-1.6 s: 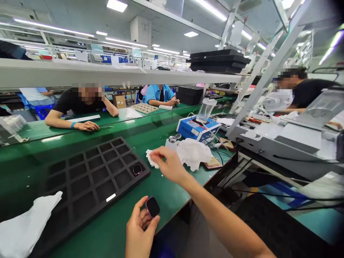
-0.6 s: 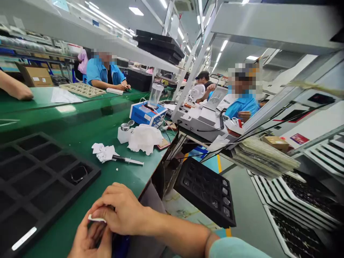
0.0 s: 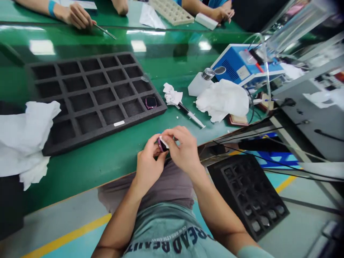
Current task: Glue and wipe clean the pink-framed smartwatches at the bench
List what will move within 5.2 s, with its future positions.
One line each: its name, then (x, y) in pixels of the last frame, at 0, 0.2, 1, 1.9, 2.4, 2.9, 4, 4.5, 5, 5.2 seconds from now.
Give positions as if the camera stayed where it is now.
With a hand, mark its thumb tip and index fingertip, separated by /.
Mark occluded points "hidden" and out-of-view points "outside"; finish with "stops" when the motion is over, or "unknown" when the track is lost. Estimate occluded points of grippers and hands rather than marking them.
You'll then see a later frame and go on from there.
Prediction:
small folded white wipe: (164, 142) (176, 140) (168, 141) (169, 143) (168, 142) (166, 140) (179, 144) (158, 145) (182, 142) (176, 144)
right hand: (166, 136)/(162, 140) (175, 133)/(172, 137) (166, 135)/(162, 140) (167, 136)/(165, 142) (166, 137)/(164, 142) (169, 132)/(167, 136) (178, 138)/(177, 136) (160, 139)/(159, 145) (184, 139)/(183, 143) (176, 143)/(175, 146)

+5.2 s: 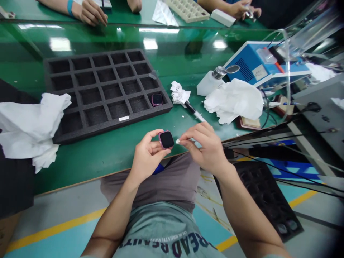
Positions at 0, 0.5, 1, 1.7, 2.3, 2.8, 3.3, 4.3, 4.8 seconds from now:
pink-framed smartwatch: (167, 140) (164, 137) (163, 137) (163, 136) (164, 139) (166, 140) (166, 139) (158, 133) (163, 134)
small folded white wipe: (178, 141) (177, 138) (168, 125) (183, 142) (163, 148) (168, 146) (177, 140) (163, 125) (168, 131)
left hand: (172, 151)/(163, 132) (172, 148)/(160, 133) (171, 147)/(159, 133) (172, 146)/(159, 132) (171, 151)/(165, 135) (172, 151)/(166, 135) (173, 150)/(163, 133) (167, 143)/(154, 130) unknown
right hand: (178, 140)/(177, 143) (181, 137)/(180, 141) (170, 120)/(169, 125) (182, 137)/(182, 140) (166, 143)/(164, 148) (169, 142)/(168, 146) (180, 137)/(180, 141) (167, 125)/(166, 132) unknown

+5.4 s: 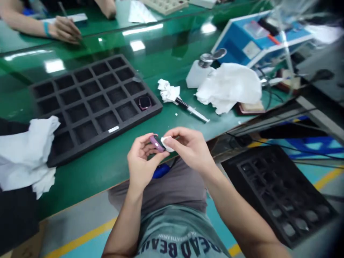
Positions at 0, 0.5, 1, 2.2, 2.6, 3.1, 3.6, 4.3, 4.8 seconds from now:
pink-framed smartwatch: (157, 143) (160, 149) (163, 150) (159, 148) (158, 149) (162, 151) (159, 148) (160, 148) (153, 146)
small folded white wipe: (167, 144) (156, 140) (171, 149) (163, 143) (165, 141) (174, 148) (175, 143) (165, 148) (157, 149)
left hand: (171, 153)/(154, 136) (173, 160)/(160, 142) (172, 162)/(163, 140) (169, 161)/(160, 136) (168, 159)/(157, 139) (170, 158)/(164, 145) (168, 156)/(159, 142) (167, 158)/(160, 139) (166, 156)/(153, 136)
right hand: (160, 134)/(161, 136) (161, 140)/(160, 145) (167, 143)/(166, 148) (162, 135)/(161, 139) (165, 139)/(165, 142) (171, 141)/(170, 145) (172, 133)/(173, 137) (162, 141)/(163, 143) (160, 146)/(159, 150)

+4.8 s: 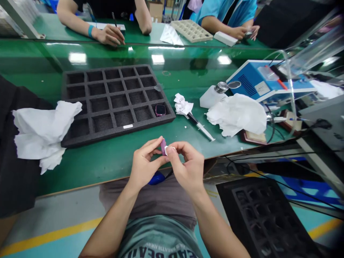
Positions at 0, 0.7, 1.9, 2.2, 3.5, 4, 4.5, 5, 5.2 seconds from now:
pink-framed smartwatch: (163, 147) (166, 145) (170, 153) (169, 153) (167, 148) (167, 153) (167, 149) (168, 155) (170, 151)
small folded white wipe: (167, 150) (167, 149) (179, 155) (170, 149) hidden (164, 150) (169, 159) (166, 147) (170, 162)
left hand: (173, 159)/(165, 138) (175, 160)/(168, 139) (175, 164)/(169, 138) (172, 162)/(170, 140) (171, 158)/(167, 140) (169, 159)/(170, 143) (169, 158)/(171, 144) (168, 162)/(174, 147) (171, 161)/(174, 146)
right hand: (170, 148)/(168, 152) (170, 147)/(168, 150) (178, 149)/(177, 152) (172, 144)/(170, 147) (213, 93)/(212, 96) (166, 146)/(165, 150) (168, 148)/(167, 151) (168, 147)/(167, 150) (169, 151)/(168, 155)

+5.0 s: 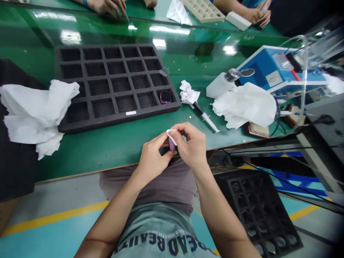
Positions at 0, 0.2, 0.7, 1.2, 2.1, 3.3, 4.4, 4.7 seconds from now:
small folded white wipe: (171, 136) (175, 152) (185, 148) (183, 140) (177, 150) (178, 149) (174, 141) (177, 138)
left hand: (172, 151)/(179, 137) (175, 151)/(179, 136) (176, 153)/(177, 134) (176, 150)/(175, 133) (170, 147)/(176, 132) (170, 147)/(178, 133) (176, 148)/(177, 131) (184, 153)/(180, 130)
right hand: (174, 136)/(172, 139) (175, 140)/(174, 144) (184, 143)/(184, 145) (184, 133)/(182, 136) (180, 148)/(177, 149) (179, 142)/(177, 144) (177, 136)/(173, 138) (177, 132)/(175, 133)

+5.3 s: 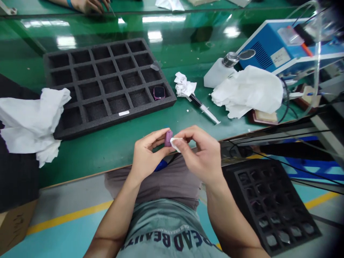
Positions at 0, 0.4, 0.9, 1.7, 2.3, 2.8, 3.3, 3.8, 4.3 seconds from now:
small folded white wipe: (175, 144) (182, 137) (178, 136) (173, 146) (174, 152) (182, 134) (173, 146) (174, 138) (173, 143)
left hand: (176, 149)/(170, 130) (176, 149)/(170, 131) (176, 149)/(169, 131) (169, 145)/(169, 134) (170, 146)/(170, 134) (175, 148)/(170, 134) (174, 147)/(170, 133) (175, 149)/(171, 132) (175, 153)/(168, 128)
right hand: (175, 136)/(173, 140) (180, 131)/(179, 133) (177, 128)/(176, 131) (171, 140)/(170, 142) (172, 143)/(172, 145) (178, 125)/(178, 128) (172, 138)/(171, 140) (173, 127)/(172, 131) (170, 136)/(169, 139)

